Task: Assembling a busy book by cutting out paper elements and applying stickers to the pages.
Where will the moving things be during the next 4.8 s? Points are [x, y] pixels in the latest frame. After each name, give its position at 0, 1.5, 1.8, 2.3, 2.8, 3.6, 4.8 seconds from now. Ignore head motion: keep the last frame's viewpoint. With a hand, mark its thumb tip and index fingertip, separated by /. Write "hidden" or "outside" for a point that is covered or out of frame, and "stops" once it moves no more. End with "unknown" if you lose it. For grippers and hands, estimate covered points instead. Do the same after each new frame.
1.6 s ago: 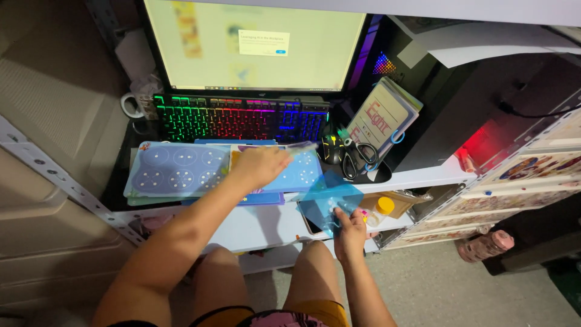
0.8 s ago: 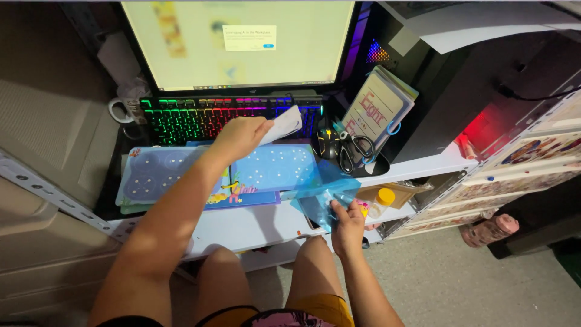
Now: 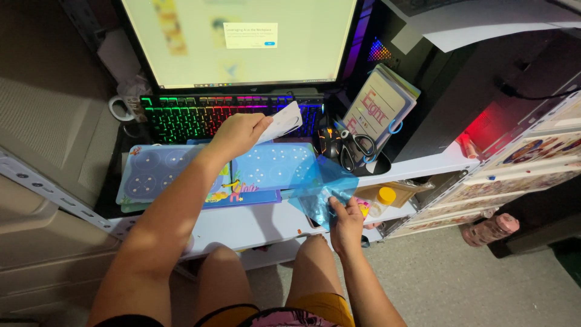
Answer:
translucent blue backing sheet with adhesive dots: [323, 191] [342, 188] [344, 190] [343, 190] [326, 192] [271, 219] [261, 225]
white sheet of colorful shell cutouts: [280, 123] [269, 162] stops
left hand: [269, 118]/[258, 134] [279, 178]/[277, 181] [279, 174]/[278, 178] [275, 171]/[274, 167] [285, 193]/[287, 180] [253, 232]/[254, 223] [239, 239]/[241, 232]
right hand: [332, 199]/[336, 190] [343, 199]/[353, 193] [345, 200]/[354, 195] [344, 199]/[353, 194] [329, 207]/[336, 199] [275, 234]/[277, 219] [262, 246]/[262, 235]

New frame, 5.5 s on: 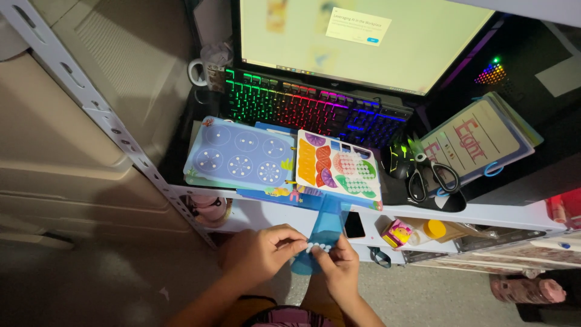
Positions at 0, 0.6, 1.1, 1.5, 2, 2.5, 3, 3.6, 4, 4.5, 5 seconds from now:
translucent blue backing sheet with adhesive dots: [321, 234] [326, 230] [326, 228] [318, 223] [320, 225] [317, 227] [318, 227] [317, 227] [318, 218] [327, 230] [315, 239]
left hand: [303, 247]/[305, 246] [307, 242]/[310, 236] [307, 238]/[304, 233] [254, 179]/[254, 174] [237, 145]/[235, 142] [238, 148]/[236, 145] [237, 151]/[236, 147] [232, 154]/[236, 147] [301, 217]/[311, 206] [311, 245]/[311, 237] [303, 264]/[299, 256]
right hand: [315, 252]/[319, 232] [321, 245]/[324, 229] [321, 240]/[322, 225] [328, 235]/[330, 223] [328, 241]/[329, 227] [326, 243]/[328, 228] [327, 244]/[328, 230] [326, 243]/[327, 229] [326, 234]/[328, 219] [321, 245]/[327, 244] [312, 259]/[314, 252]

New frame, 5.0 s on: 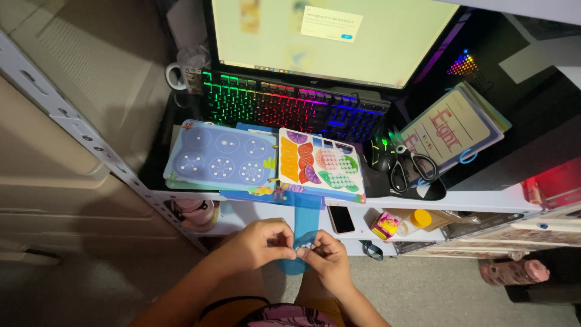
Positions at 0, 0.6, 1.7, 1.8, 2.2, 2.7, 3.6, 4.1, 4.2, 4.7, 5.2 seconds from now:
translucent blue backing sheet with adhesive dots: [302, 233] [309, 233] [313, 233] [311, 234] [308, 237] [297, 238] [314, 258] [333, 283] [333, 285] [323, 285] [323, 285]
purple shell cutout: [310, 174] [310, 174] [310, 174] [310, 174] [310, 174] [310, 174] [310, 174] [310, 174] [310, 174] [312, 175] [271, 184]
left hand: [291, 257]/[287, 250] [295, 250]/[296, 245] [241, 165]/[244, 166] [234, 147]/[233, 151] [227, 142]/[226, 142] [228, 141]/[226, 147] [231, 144]/[226, 141] [316, 182]/[310, 160] [318, 181]/[312, 163] [314, 184]/[313, 176] [278, 197]/[275, 176]
right hand: [300, 252]/[302, 245] [305, 248]/[306, 242] [316, 234]/[319, 231] [315, 237]/[316, 229] [313, 239]/[315, 231] [311, 242]/[315, 240] [327, 254]/[325, 248] [342, 277]/[347, 257] [343, 273]/[346, 254] [340, 226]/[339, 221] [283, 188]/[284, 186]

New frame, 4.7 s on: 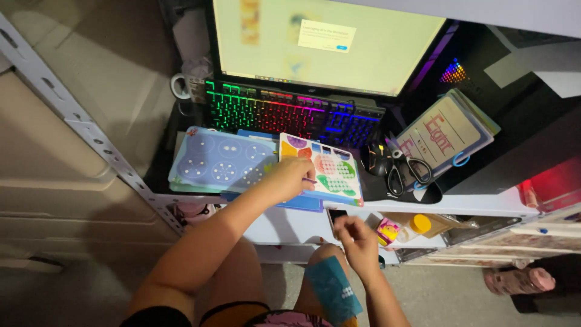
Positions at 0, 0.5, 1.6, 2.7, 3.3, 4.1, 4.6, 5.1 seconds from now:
purple shell cutout: [309, 180] [268, 188] [227, 152] [232, 130] [227, 130] [226, 147] stops
left hand: [310, 188]/[309, 181] [276, 200]/[273, 180] [226, 148]/[226, 148] [224, 146]/[227, 129] [220, 133]/[221, 128] [223, 157]/[223, 154] [220, 147]/[220, 145] [222, 157]/[220, 157]
right hand: [337, 229]/[335, 224] [280, 192]/[281, 190] [254, 207]/[253, 207] [232, 126]/[234, 132] [235, 126]/[236, 129] [228, 144]/[225, 139] [230, 137]/[228, 137] [229, 143]/[228, 138]

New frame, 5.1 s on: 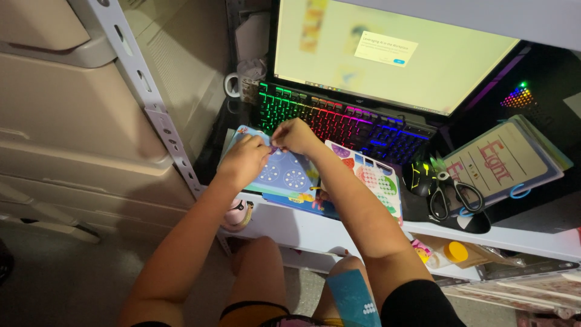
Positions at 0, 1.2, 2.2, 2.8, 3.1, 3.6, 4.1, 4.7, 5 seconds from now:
left hand: [266, 157]/[265, 157] [262, 156]/[265, 149] [271, 150]/[266, 151] [271, 151]/[265, 150] [270, 153]/[264, 152] [269, 155]/[268, 151] [290, 146]/[291, 137] [338, 155]/[338, 142] [341, 152]/[342, 134]
right hand: [274, 144]/[273, 139] [275, 139]/[275, 135] [272, 144]/[273, 138] [271, 146]/[273, 140] [272, 147]/[272, 143] [271, 150]/[271, 144] [356, 152]/[354, 145] [349, 152]/[346, 141] [351, 146]/[347, 137]

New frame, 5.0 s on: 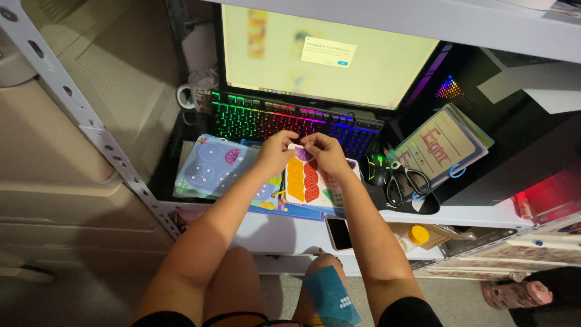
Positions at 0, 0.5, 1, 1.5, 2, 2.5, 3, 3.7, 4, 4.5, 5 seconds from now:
purple shell cutout: [302, 153] [307, 150] [306, 149] [306, 147] [282, 137] [244, 163] [251, 163] [246, 167] [246, 166] [246, 163] [245, 160]
left hand: [298, 155]/[298, 138] [303, 154]/[299, 133] [300, 153]/[299, 133] [299, 147]/[298, 144] [277, 148]/[273, 145] [228, 170]/[236, 158] [233, 169]/[242, 159] [232, 173]/[238, 170] [236, 175]/[234, 175] [235, 180]/[235, 177] [233, 175]/[239, 163]
right hand: [306, 148]/[301, 140] [307, 144]/[304, 138] [304, 142]/[298, 138] [308, 143]/[300, 137] [286, 138]/[284, 135] [248, 158]/[244, 153] [251, 159]/[248, 154] [247, 161]/[247, 156] [247, 163]/[248, 157] [242, 167]/[242, 166] [262, 173]/[251, 165]

